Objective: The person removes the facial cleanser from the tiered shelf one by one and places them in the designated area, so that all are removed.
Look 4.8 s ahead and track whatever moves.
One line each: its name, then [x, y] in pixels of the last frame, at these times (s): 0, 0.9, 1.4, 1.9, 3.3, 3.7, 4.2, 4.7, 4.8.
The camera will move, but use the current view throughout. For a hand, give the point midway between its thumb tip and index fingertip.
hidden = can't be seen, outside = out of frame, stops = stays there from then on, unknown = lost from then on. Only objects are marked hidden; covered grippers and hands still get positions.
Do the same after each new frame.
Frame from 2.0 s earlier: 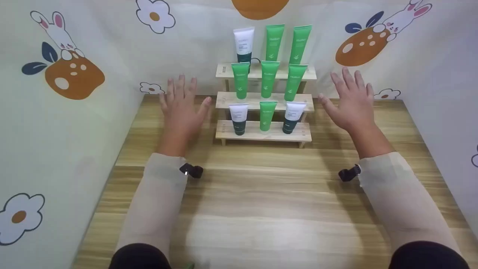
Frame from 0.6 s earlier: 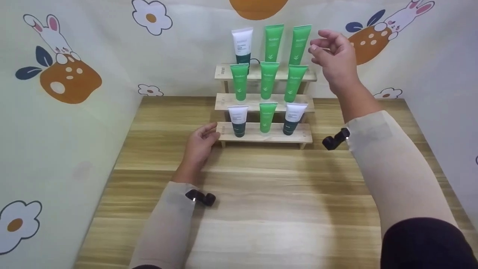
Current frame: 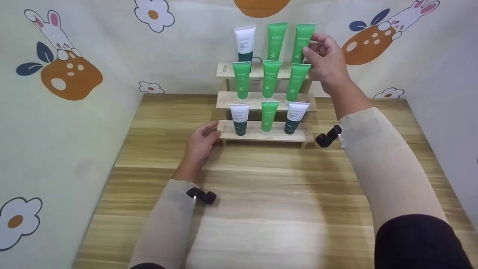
green cleanser tube: [302, 44] [339, 67] [332, 95] [329, 106] [324, 113] stops
right hand: [303, 46] [340, 63] [334, 91] [331, 99] [333, 100] [332, 79] [318, 49] [297, 34] [292, 33]

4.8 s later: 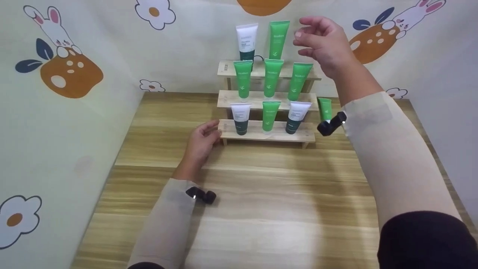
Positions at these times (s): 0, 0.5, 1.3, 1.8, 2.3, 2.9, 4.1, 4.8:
green cleanser tube: [278, 41] [277, 41] [315, 44] [341, 63] [351, 86] [347, 106] [342, 113] [342, 113]
right hand: [294, 31] [281, 31] [323, 32] [352, 45] [361, 70] [352, 89] [346, 102] [354, 93]

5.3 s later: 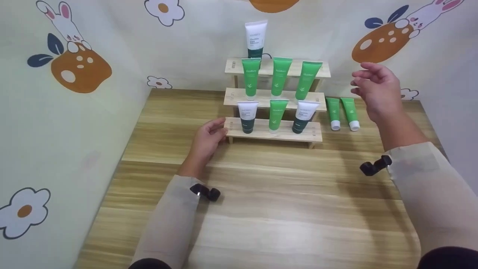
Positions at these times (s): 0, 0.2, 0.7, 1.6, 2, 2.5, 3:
white and dark green tube: [255, 40] [255, 40] [255, 40] [255, 40] [256, 41] [280, 42] [318, 43]
right hand: [354, 72] [346, 62] [321, 16] [265, 22] [262, 30] [285, 28] [324, 29]

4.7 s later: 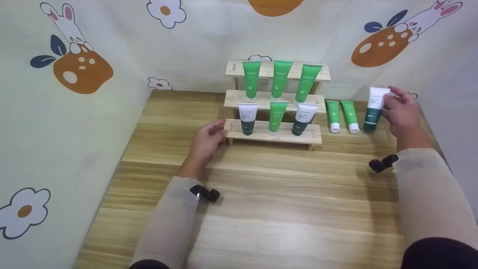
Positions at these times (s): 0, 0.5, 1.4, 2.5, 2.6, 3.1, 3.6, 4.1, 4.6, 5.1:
white and dark green tube: [375, 108] [372, 114] stops
green cleanser tube: [307, 83] [307, 83] [307, 83] [307, 83] [307, 83] [307, 83] [308, 83] [323, 86] [339, 93] [369, 102]
right hand: [384, 91] [379, 97] [378, 101] [328, 83] [326, 81] [319, 74] [314, 73] [332, 75] [351, 78] [379, 86]

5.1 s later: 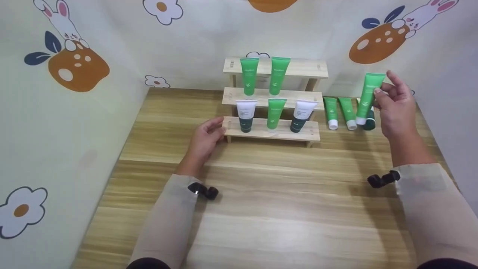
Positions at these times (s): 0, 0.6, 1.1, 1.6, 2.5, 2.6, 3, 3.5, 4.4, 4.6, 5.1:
green cleanser tube: [367, 98] [390, 108] [390, 114] stops
right hand: [377, 82] [398, 93] [399, 102] [393, 103] [386, 95] [382, 93] [355, 92] [323, 89] [293, 67] [286, 65] [285, 66]

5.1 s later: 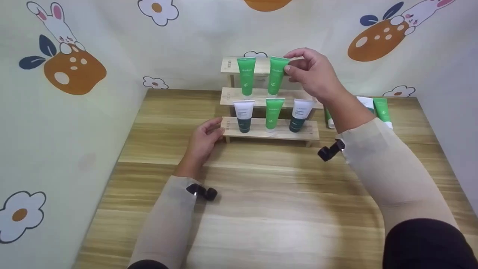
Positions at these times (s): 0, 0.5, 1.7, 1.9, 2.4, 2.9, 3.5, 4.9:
green cleanser tube: [276, 76] [306, 77] [336, 124] [334, 130] [329, 141] [327, 144] [326, 146] [329, 148]
right hand: [283, 65] [316, 64] [346, 108] [342, 114] [333, 123] stops

